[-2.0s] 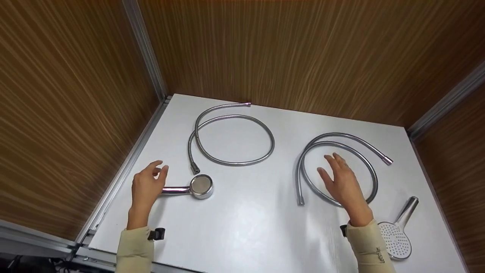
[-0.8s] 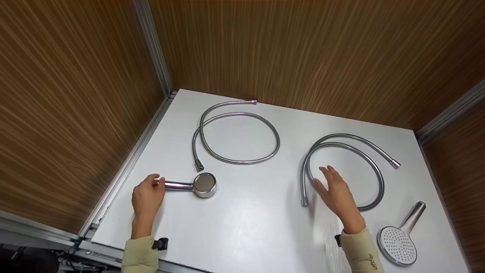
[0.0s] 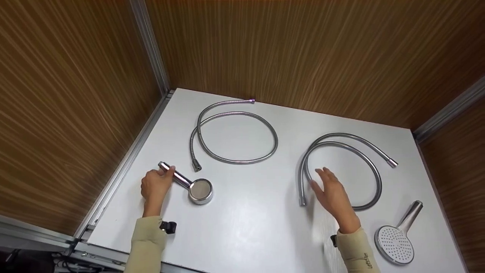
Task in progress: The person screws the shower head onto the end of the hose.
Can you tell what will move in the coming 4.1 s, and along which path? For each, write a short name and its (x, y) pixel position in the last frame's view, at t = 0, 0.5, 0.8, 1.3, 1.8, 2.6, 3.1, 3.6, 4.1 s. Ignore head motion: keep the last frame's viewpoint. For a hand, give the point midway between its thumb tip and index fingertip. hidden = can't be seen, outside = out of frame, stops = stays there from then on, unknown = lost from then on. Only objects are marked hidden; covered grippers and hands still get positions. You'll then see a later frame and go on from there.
small chrome shower head: (192, 187) (193, 187) (193, 186) (194, 186) (193, 186) (190, 185) (200, 182) (211, 183) (226, 183)
left hand: (172, 171) (182, 168) (185, 168) (187, 166) (188, 167) (190, 159) (204, 155) (217, 154) (234, 154)
right hand: (318, 174) (314, 176) (314, 177) (313, 181) (308, 186) (304, 193) (305, 192) (301, 179) (295, 170)

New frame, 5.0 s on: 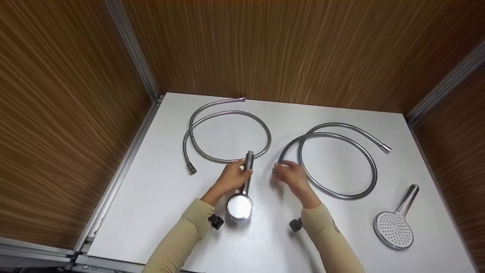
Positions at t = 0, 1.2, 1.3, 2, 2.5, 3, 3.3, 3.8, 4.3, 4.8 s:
small chrome shower head: (242, 196) (254, 203) (254, 203) (258, 204) (260, 203) (260, 202) (260, 201) stops
left hand: (256, 166) (270, 176) (270, 177) (273, 179) (275, 181) (274, 180) (275, 181) stops
right hand: (281, 162) (276, 153) (277, 153) (276, 156) stops

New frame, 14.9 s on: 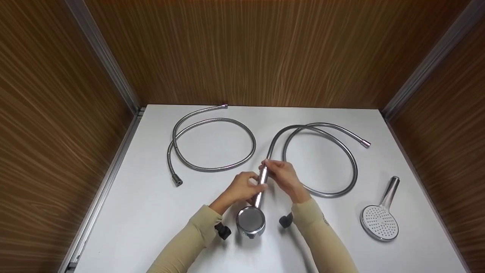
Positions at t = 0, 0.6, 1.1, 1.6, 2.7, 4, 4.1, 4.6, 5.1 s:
left hand: (269, 184) (268, 184) (268, 184) (269, 184) (268, 187) (266, 189) (266, 189) (265, 190) (254, 174)

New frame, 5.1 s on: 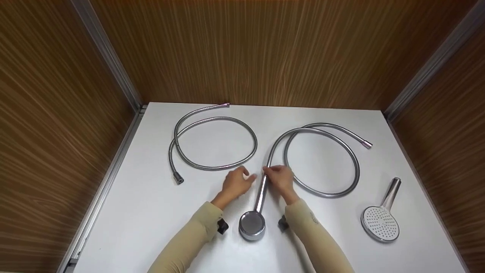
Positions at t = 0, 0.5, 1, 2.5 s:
left hand: (256, 173) (226, 159) (197, 158) (180, 167)
right hand: (271, 167) (282, 162) (309, 163) (383, 175)

